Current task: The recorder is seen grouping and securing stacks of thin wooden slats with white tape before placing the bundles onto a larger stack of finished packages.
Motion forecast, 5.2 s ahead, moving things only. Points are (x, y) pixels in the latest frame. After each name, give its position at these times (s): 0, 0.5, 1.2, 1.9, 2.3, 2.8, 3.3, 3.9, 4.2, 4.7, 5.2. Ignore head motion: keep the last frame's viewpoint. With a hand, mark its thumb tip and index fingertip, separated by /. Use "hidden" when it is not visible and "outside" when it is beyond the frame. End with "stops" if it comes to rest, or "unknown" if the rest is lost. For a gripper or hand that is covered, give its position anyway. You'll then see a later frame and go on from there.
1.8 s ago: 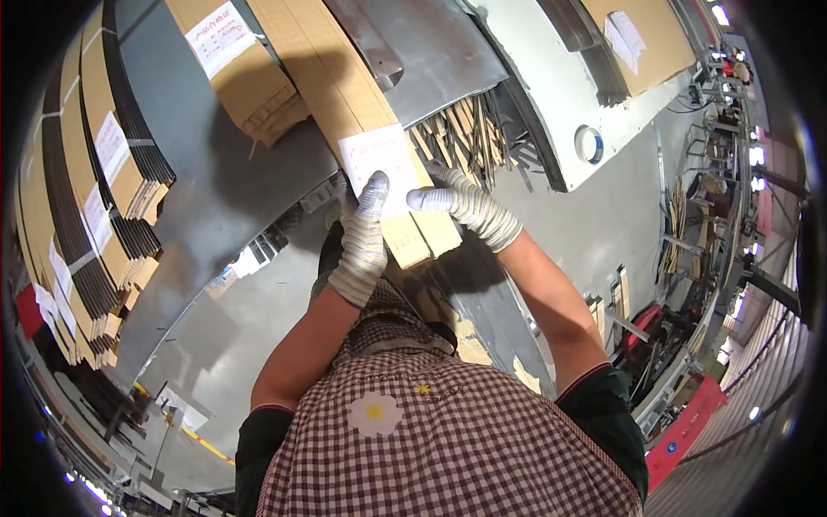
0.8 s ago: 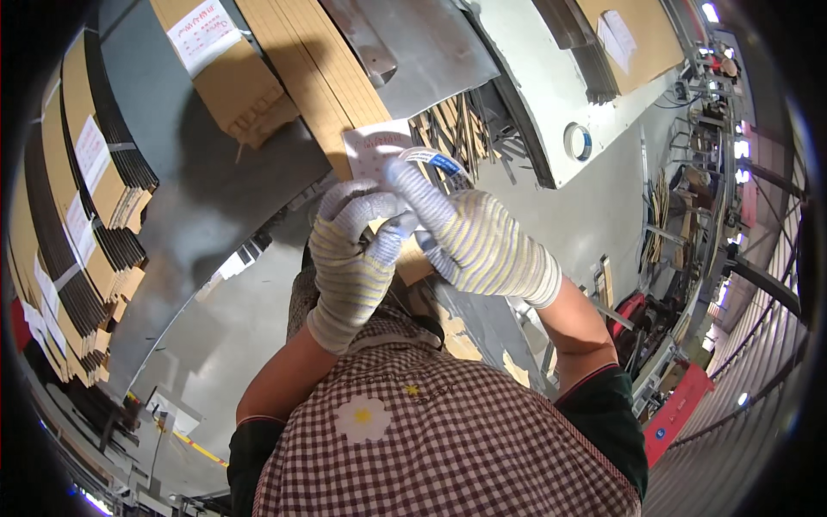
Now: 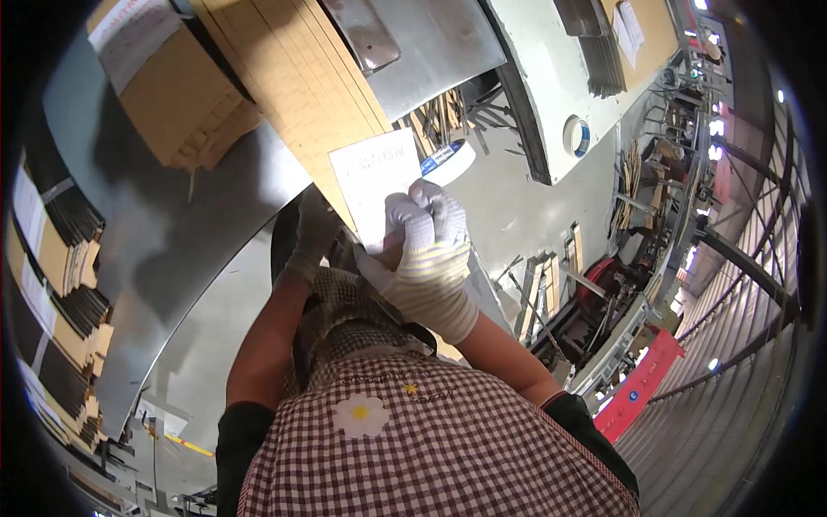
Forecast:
wooden slat bundle: (304, 84) (297, 102) (270, 77) (352, 147) (342, 145) (342, 145) (342, 145) (347, 140) (335, 124) (334, 120) (385, 186)
white tape roll: (446, 163) (296, 217) (367, 196) (464, 177) (453, 220) (423, 291) (438, 151) (307, 205) (383, 231) (366, 177) (464, 207)
left hand: (349, 183)/(354, 176) (294, 202)/(299, 193) (416, 224)/(413, 180) (354, 206)/(338, 172) (373, 239)/(314, 196) (362, 292)/(349, 301) (344, 210)/(343, 192) (319, 187)/(320, 174) (362, 220)/(354, 189) (412, 216)/(407, 168) (388, 260)/(362, 226)
right hand: (367, 250)/(398, 205) (363, 238)/(397, 196) (456, 203)/(448, 189) (443, 170)/(433, 152) (453, 214)/(411, 194) (410, 320)/(355, 284) (428, 198)/(435, 173) (367, 231)/(390, 185) (368, 238)/(388, 178) (440, 165)/(435, 154) (452, 202)/(441, 191)

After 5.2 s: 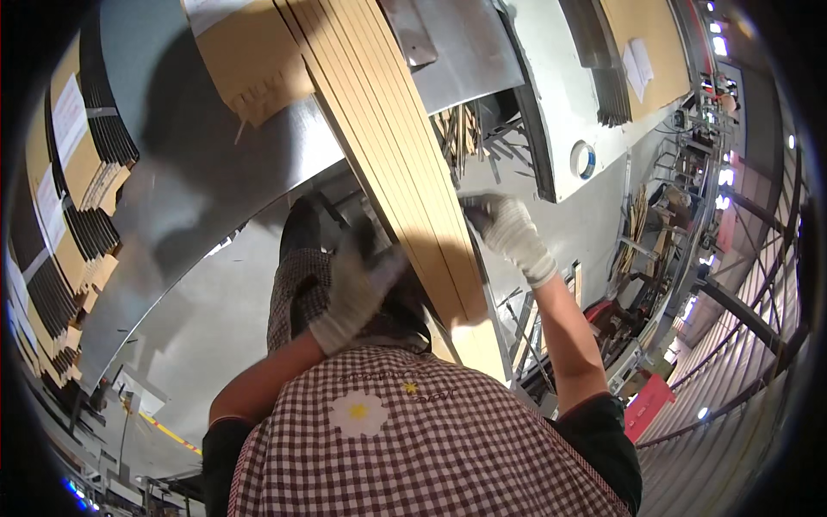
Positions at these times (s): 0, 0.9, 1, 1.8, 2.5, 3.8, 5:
wooden slat bundle: (407, 181) (439, 266) (439, 266) (398, 169) (402, 143) (451, 301) (337, 423)
white tape roll: (476, 211) (504, 164) (496, 159) (464, 152) (390, 214) (458, 406) (312, 485)
left hand: (400, 244)/(381, 213) (317, 245)/(317, 248) (319, 244)/(318, 248) (382, 171)/(388, 164) (372, 208)/(364, 185) (483, 435)/(524, 404) (345, 467)/(334, 445)
right hand: (465, 206)/(456, 196) (473, 178)/(478, 160) (464, 177)/(469, 159) (382, 217)/(418, 170) (381, 216)/(419, 164) (423, 372)/(410, 352) (346, 449)/(343, 421)

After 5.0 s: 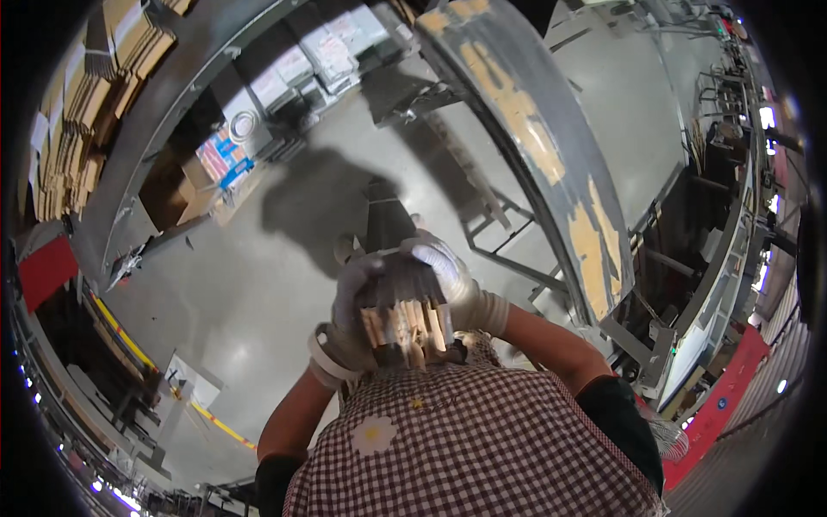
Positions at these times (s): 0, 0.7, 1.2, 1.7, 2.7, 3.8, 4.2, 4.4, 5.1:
wooden slat bundle: (398, 284) (383, 340) (493, 166) (464, 148) hidden outside hidden outside hidden
white tape roll: (329, 359) (307, 381) (319, 323) (309, 195) hidden (36, 232) (37, 233) (39, 230) (69, 232)
white paper label: hidden hidden (472, 125) (414, 78) outside outside outside outside outside
wooden slat bundle: hidden hidden hidden hidden hidden hidden hidden (70, 79) (105, 61)
wooden slat bundle: hidden hidden hidden hidden hidden hidden hidden (80, 58) (117, 35)
left hand: (402, 331)/(384, 281) (365, 355)/(371, 333) (312, 271)/(312, 254) (228, 144)/(286, 75) unknown
right hand: (413, 340)/(407, 267) (393, 360)/(386, 286) (536, 204)/(528, 172) (707, 307)/(706, 273) outside outside outside outside outside

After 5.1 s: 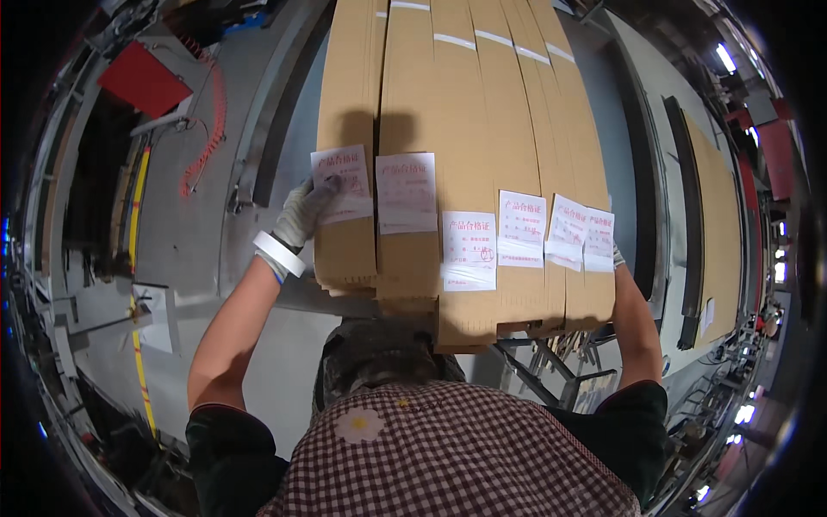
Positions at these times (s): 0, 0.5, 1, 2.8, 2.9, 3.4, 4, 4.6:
wooden slat bundle: (579, 116) (622, 216) (622, 233) (622, 233) (622, 233) (622, 233) hidden hidden
white tape roll: (279, 253) (300, 390) (309, 348) (357, 76) (366, 90) (370, 80) (366, 86) (375, 85)
white paper label: (598, 240) (619, 352) (567, 436) hidden hidden hidden hidden hidden
wooden slat bundle: (349, 84) (385, 200) (399, 167) (401, 153) (409, 148) (412, 132) (403, 103) (413, 111)
wooden slat bundle: (408, 84) (472, 177) (505, 143) (505, 143) (505, 143) (505, 143) (512, 170) (473, 143)
wooden slat bundle: (463, 116) (517, 225) (541, 204) stops
wooden slat bundle: (508, 110) (560, 218) (575, 216) (575, 216) (575, 216) hidden hidden hidden
wooden slat bundle: (547, 116) (596, 235) (599, 240) (599, 240) (599, 240) hidden hidden hidden
left hand: (332, 180)/(343, 175) (370, 344)/(377, 314) (363, 300)/(369, 281) (410, 93)/(427, 74) (420, 101)/(431, 81) (428, 63)/(433, 54) (424, 62)/(426, 54) (432, 60)/(433, 56)
right hand: (595, 212)/(570, 212) (639, 313)/(628, 310) (385, 338)/(430, 288) (415, 103)/(415, 91) (439, 116)/(438, 97) (439, 3)/outside outside (460, 1)/(480, 1)

